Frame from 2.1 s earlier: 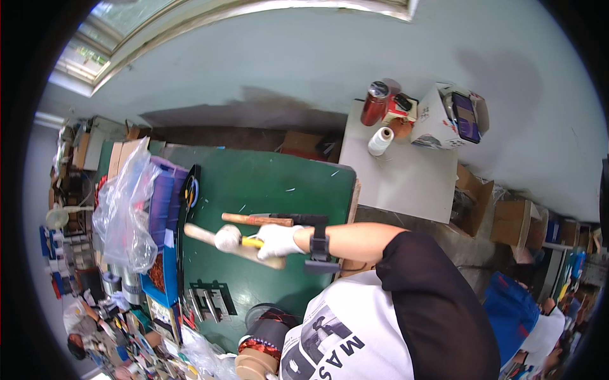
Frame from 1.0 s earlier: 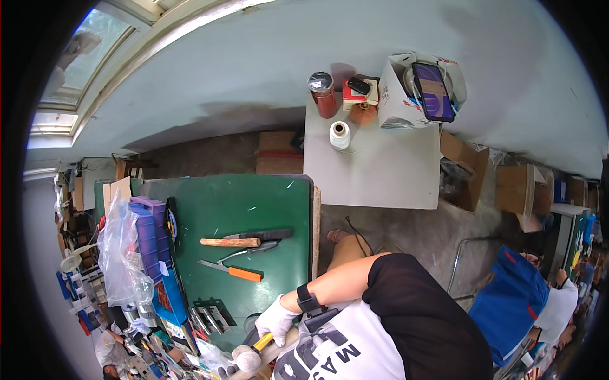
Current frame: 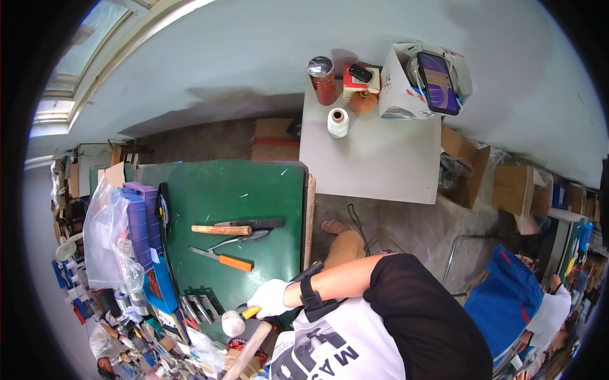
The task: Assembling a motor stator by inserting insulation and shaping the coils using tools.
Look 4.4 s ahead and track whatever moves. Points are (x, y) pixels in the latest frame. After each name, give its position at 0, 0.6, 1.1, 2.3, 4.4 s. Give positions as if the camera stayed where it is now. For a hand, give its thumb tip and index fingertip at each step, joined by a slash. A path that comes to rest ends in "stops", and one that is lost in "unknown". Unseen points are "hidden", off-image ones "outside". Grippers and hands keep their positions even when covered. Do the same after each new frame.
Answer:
white mallet with yellow handle: (249, 313) (239, 317) (244, 286) (210, 318) (245, 312)
long pale shaping stick: (245, 355) (242, 371) outside outside outside
left hand: (212, 341)/(194, 344) (222, 369)/(207, 371) outside outside outside
right hand: (262, 319)/(255, 310) (248, 322)/(248, 312) (249, 290)/(254, 289) (207, 318)/(209, 308) (245, 318)/(252, 309)

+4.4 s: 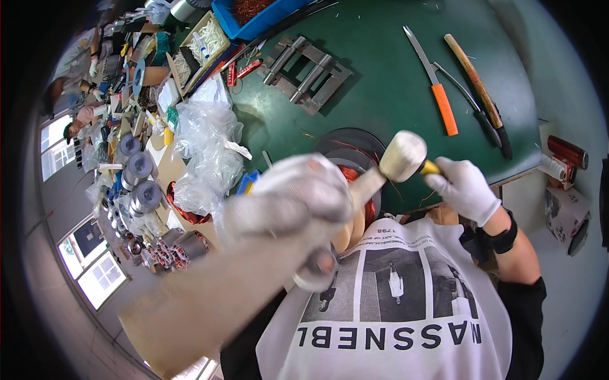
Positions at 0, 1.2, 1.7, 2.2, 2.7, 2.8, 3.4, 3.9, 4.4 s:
white mallet with yellow handle: (427, 167) (301, 66) (314, 138) (334, 121) (372, 124) (362, 118) (330, 107) (322, 104) (324, 106)
long pale shaping stick: (285, 242) (227, 270) (243, 287) (245, 316) (245, 320) (244, 319) (245, 307) (249, 304) (253, 300)
motor stator with copper coils: (357, 180) (357, 180) (357, 180) (332, 204) (320, 229) (316, 233) (301, 266) stops
beige stepped forming plug: (350, 226) (350, 226) (350, 226) (342, 193) (326, 182) (328, 180) (336, 168) stops
left hand: (317, 283)/(292, 214) (244, 245)/(199, 241) (238, 266)/(241, 263) (243, 308)/(227, 307) (241, 316)/(226, 312) (242, 312)/(226, 311) (245, 301)/(228, 299) (247, 297)/(232, 296) (251, 292)/(238, 293)
right hand: (424, 174)/(437, 174) (318, 94)/(338, 91) (322, 158)/(324, 136) (339, 141)/(346, 127) (370, 143)/(377, 139) (360, 135)/(369, 132) (330, 126)/(336, 118) (323, 123)/(328, 115) (324, 124)/(330, 115)

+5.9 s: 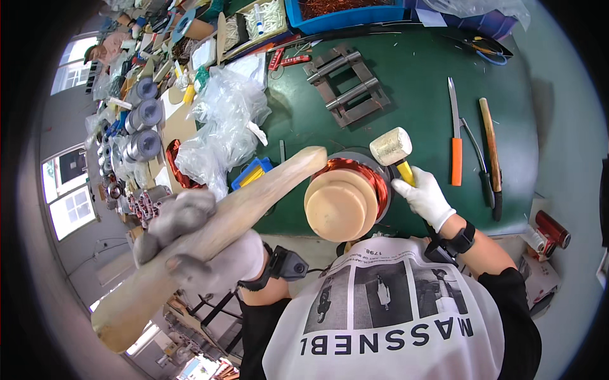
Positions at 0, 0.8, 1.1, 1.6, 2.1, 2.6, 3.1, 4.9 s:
white mallet with yellow handle: (403, 169) (403, 142) (444, 193) (499, 221) (416, 193) (409, 201) (399, 177) (420, 192)
long pale shaping stick: (224, 223) (276, 188) (398, 269) (416, 289) (385, 269) (351, 232) (287, 211) (313, 213)
beige stepped forming plug: (340, 206) (339, 205) (339, 205) (339, 205) (339, 205) (339, 205) (327, 203) (334, 214)
left hand: (166, 268)/(146, 226) (197, 248)/(171, 177) (405, 287)/(446, 240) (406, 296)/(444, 273) (392, 262)/(415, 230) (347, 242)/(359, 203) (272, 235)/(276, 189) (303, 233)/(322, 186)
right hand: (394, 179)/(405, 182) (398, 151)/(405, 160) (438, 198)/(437, 208) (499, 222)/(483, 219) (411, 199)/(411, 207) (403, 208)/(408, 216) (397, 182)/(400, 195) (417, 201)/(425, 203)

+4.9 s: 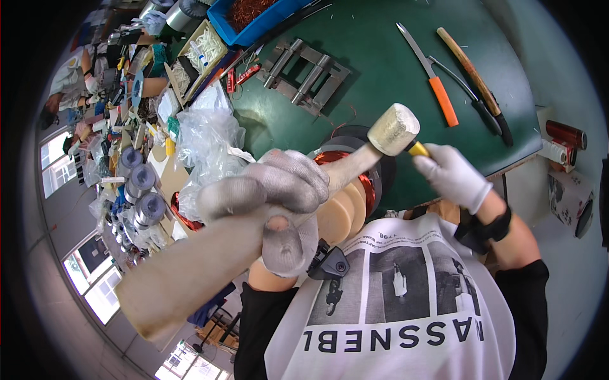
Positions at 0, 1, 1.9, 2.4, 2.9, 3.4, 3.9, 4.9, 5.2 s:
white mallet with yellow handle: (417, 149) (359, 27) (369, 117) (374, 122) (418, 124) (427, 143) (432, 139) (436, 176) (423, 156)
long pale shaping stick: (266, 218) (222, 235) (209, 305) (242, 250) (341, 205) (369, 187) (316, 186) (360, 244) (358, 249)
motor stator with copper coils: (362, 180) (362, 180) (323, 167) (352, 156) (379, 171) stops
beige stepped forming plug: (338, 211) (338, 211) (339, 195) (344, 199) (366, 210) stops
left hand: (271, 244)/(259, 185) (216, 243)/(188, 215) (204, 296)/(192, 290) (206, 281)/(176, 263) (365, 249)/(339, 160) (380, 225)/(387, 133) (300, 225)/(286, 141) (350, 275)/(385, 227) (346, 275)/(384, 219)
right hand: (417, 160)/(428, 158) (350, 54)/(368, 69) (360, 135)/(368, 126) (367, 138)/(375, 133) (417, 131)/(420, 142) (442, 142)/(448, 148) (434, 144)/(444, 154) (435, 183)/(443, 187) (425, 157)/(439, 155)

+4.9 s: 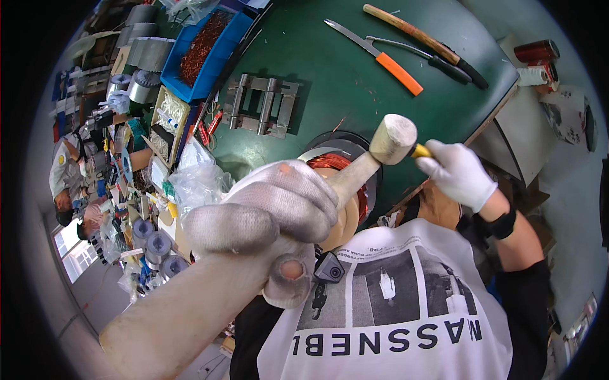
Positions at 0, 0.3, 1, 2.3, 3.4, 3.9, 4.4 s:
white mallet with yellow handle: (419, 151) (397, 136) (350, 142) (406, 80) (374, 65) stops
long pale shaping stick: (266, 252) (263, 251) (239, 256) (256, 268) (304, 215) (327, 36) (305, 35)
beige stepped forming plug: (342, 216) (342, 216) (317, 216) stops
stool with plaid cushion: hidden hidden hidden hidden (420, 341) (413, 295) (425, 278)
left hand: (284, 287)/(268, 227) (273, 288)/(256, 219) (202, 275)/(164, 242) (207, 323)/(191, 299) (293, 291)/(275, 283) (394, 239)/(394, 237) (417, 237)/(419, 236)
right hand: (417, 158)/(429, 159) (395, 135)/(411, 128) (346, 157)/(351, 150) (408, 91)/(414, 89) (402, 171)/(380, 160) (387, 48)/(382, 36) (352, 54)/(342, 35)

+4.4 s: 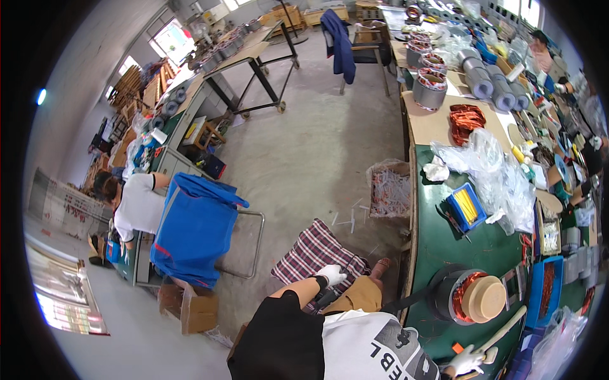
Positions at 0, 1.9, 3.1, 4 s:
long pale shaping stick: (498, 335) (495, 323) stops
left hand: (343, 277)/(338, 275) (344, 282)/(348, 276) (349, 221)/(352, 220) (422, 242)/(432, 241)
right hand: (472, 346)/(482, 350) (413, 343)/(416, 349) (354, 309)/(355, 310) (348, 263)/(346, 264)

